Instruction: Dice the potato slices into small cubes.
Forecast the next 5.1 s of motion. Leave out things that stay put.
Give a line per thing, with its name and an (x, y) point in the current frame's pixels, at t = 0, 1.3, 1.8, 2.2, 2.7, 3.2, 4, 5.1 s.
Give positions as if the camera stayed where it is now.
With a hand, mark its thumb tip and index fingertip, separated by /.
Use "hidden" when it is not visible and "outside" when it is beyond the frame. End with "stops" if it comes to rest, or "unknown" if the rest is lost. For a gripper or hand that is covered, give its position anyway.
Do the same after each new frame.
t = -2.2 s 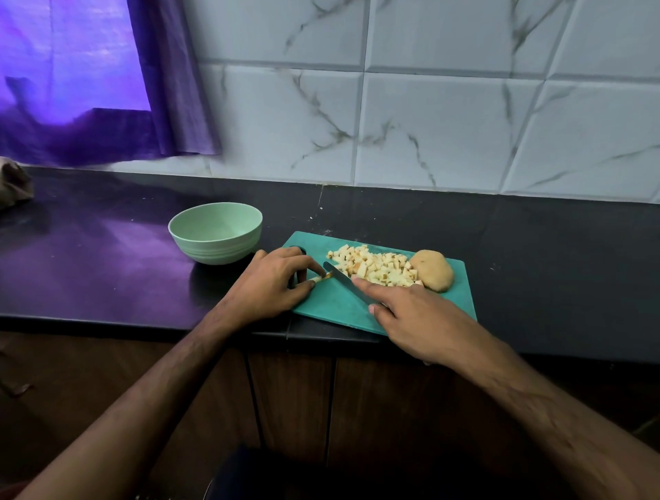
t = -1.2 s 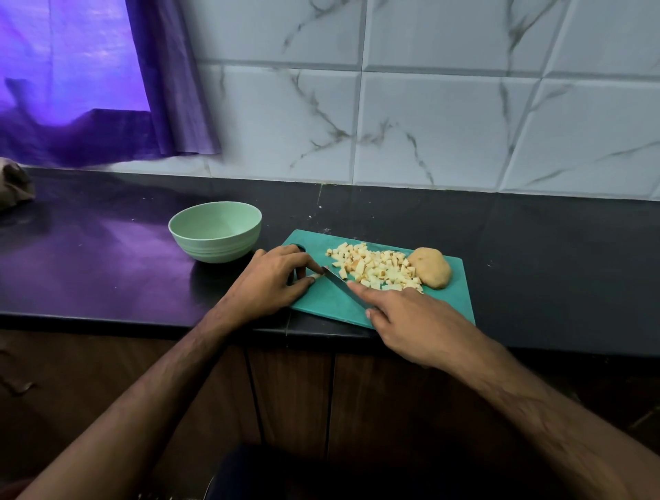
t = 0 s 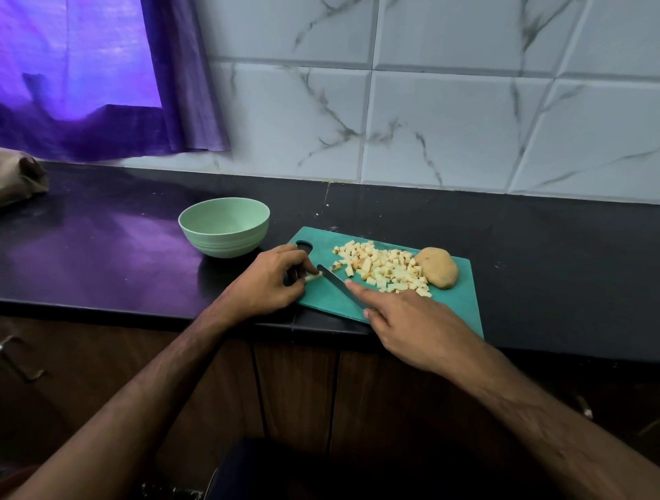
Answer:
black-handled kitchen knife: (354, 296) (349, 289) (347, 287) (340, 299) (340, 300) (423, 252) (430, 255) (434, 252)
pile of diced potato: (384, 267) (384, 267) (384, 267) (384, 267) (384, 267) (384, 267) (391, 265) (406, 262)
small potato strip: (311, 276) (314, 276) (312, 276) (310, 277) (309, 278) (326, 266) hidden hidden
left hand: (299, 283)/(313, 274) (308, 281)/(311, 276) (310, 280)/(303, 263) (309, 281)/(294, 263) (308, 280)/(299, 265) (324, 271)/(333, 255) (365, 282)/(362, 234) (396, 279)/(388, 245)
right hand: (363, 301)/(345, 269) (356, 290)/(338, 260) (355, 290)/(337, 260) (346, 299)/(328, 268) (344, 302)/(325, 272) (426, 252)/(423, 217) (431, 254)/(421, 220) (435, 250)/(424, 219)

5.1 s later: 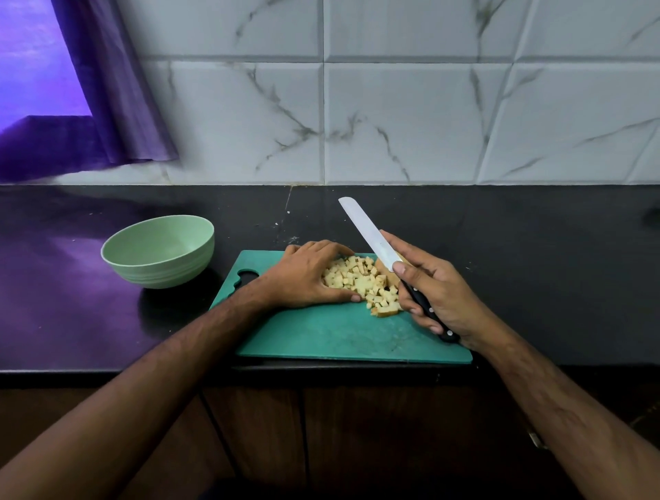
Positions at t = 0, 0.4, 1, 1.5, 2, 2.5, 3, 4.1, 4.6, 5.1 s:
black-handled kitchen knife: (396, 265) (410, 256) (438, 249) (437, 249) (392, 269) (339, 308) (341, 300) (339, 295) (330, 303) (334, 308)
potato half: (386, 271) (386, 271) (410, 273) (349, 215) (269, 302) (262, 314) (263, 306) (287, 302) stops
pile of diced potato: (363, 282) (366, 285) (339, 276) stops
left hand: (359, 296)/(351, 255) (358, 257)/(357, 240) (415, 290)/(400, 252) (331, 199)/(349, 204) (276, 325)/(289, 269) (273, 344)/(272, 280) (271, 333)/(274, 278) (300, 317)/(294, 277) stops
right hand: (396, 263)/(382, 229) (411, 253)/(400, 222) (441, 241)/(431, 214) (440, 241)/(431, 213) (395, 258)/(380, 226) (343, 307)/(313, 280) (347, 300)/(322, 274) (340, 291)/(316, 275) (334, 305)/(312, 279) (352, 321)/(330, 286)

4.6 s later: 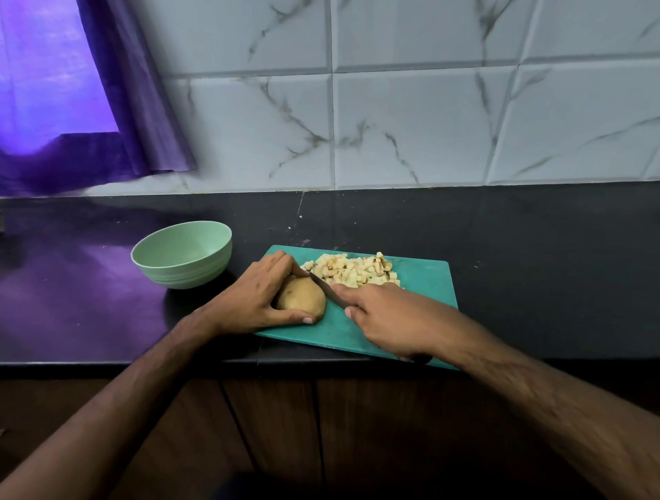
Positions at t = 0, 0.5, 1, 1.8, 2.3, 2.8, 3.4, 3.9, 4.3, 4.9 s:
black-handled kitchen knife: (340, 300) (344, 303) (348, 291) (318, 285) (315, 286) (355, 309) (334, 289) (323, 299) (357, 318) (340, 289)
right hand: (345, 301)/(324, 277) (362, 316)/(341, 283) (347, 287)/(321, 265) (327, 295)/(311, 268) (333, 307)/(316, 275) (363, 315)/(341, 283) (336, 286)/(312, 269) (334, 312)/(315, 281) (365, 326)/(339, 291) (334, 290)/(366, 308)

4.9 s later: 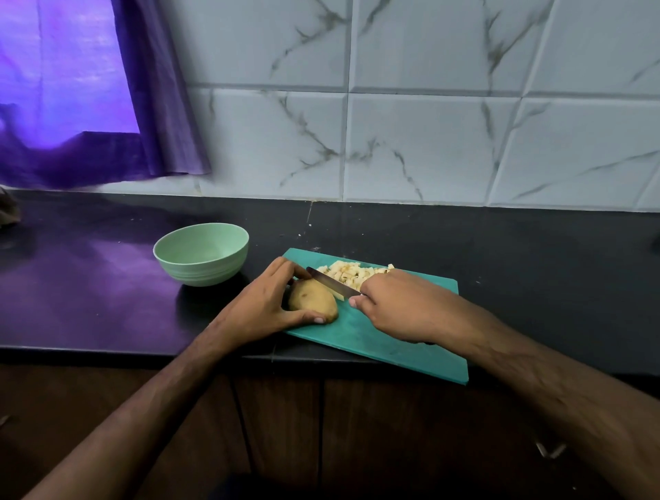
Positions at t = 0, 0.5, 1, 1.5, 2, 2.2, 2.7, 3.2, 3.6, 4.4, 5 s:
black-handled kitchen knife: (355, 294) (340, 285) (340, 297) (332, 290) (337, 294) (338, 291) (374, 301) (385, 325) (375, 343) (374, 313) (370, 328)
right hand: (349, 295)/(378, 313) (335, 284)/(365, 302) (338, 300)/(360, 318) (328, 294)/(349, 311) (332, 296)/(354, 320) (338, 290)/(364, 311) (367, 302)/(399, 321) (376, 334)/(400, 350) (371, 352)/(381, 357) (362, 318)/(389, 333) (362, 336)/(381, 349)

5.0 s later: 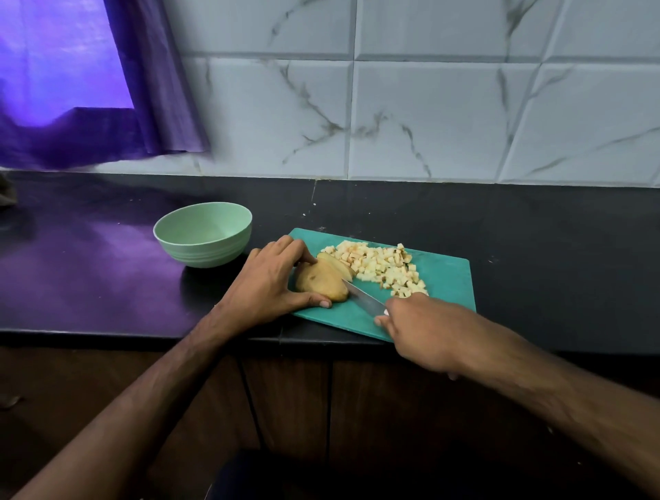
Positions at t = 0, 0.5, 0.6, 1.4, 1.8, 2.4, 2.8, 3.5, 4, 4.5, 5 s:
black-handled kitchen knife: (381, 309) (385, 274) (378, 276) (340, 271) (370, 297) (388, 321) (408, 317) (362, 285) (343, 290) (390, 312) (367, 292)
right hand: (373, 317)/(392, 331) (377, 273)/(405, 296) (368, 275)/(397, 295) (336, 272)/(363, 286) (357, 305)/(378, 317) (378, 329)/(401, 344) (396, 325)/(419, 333) (354, 290)/(376, 300) (343, 297)/(358, 308) (380, 319)/(404, 330) (355, 296)/(376, 305)

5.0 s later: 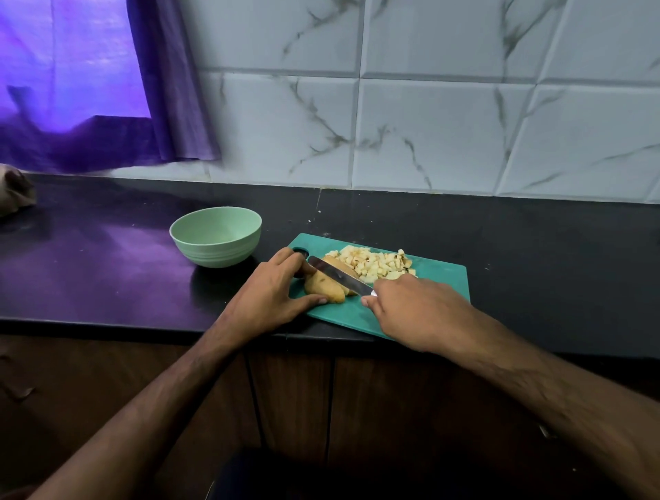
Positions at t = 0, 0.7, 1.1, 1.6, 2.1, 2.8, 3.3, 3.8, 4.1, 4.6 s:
black-handled kitchen knife: (369, 292) (345, 288) (393, 330) (377, 298) (367, 298) (374, 294) (378, 305) stops
left hand: (328, 300)/(312, 276) (326, 300)/(308, 281) (325, 303)/(307, 281) (326, 303)/(311, 279) (325, 303)/(308, 284) (311, 294)/(313, 283) (314, 291)/(311, 280) (317, 293)/(321, 280) stops
right hand: (358, 295)/(378, 304) (346, 295)/(358, 301) (381, 335)/(401, 350) (367, 300)/(387, 312) (357, 302)/(373, 308) (361, 297)/(381, 310) (365, 310)/(380, 310) (367, 308)/(383, 305) (370, 308)/(384, 306) (365, 305)/(389, 312)

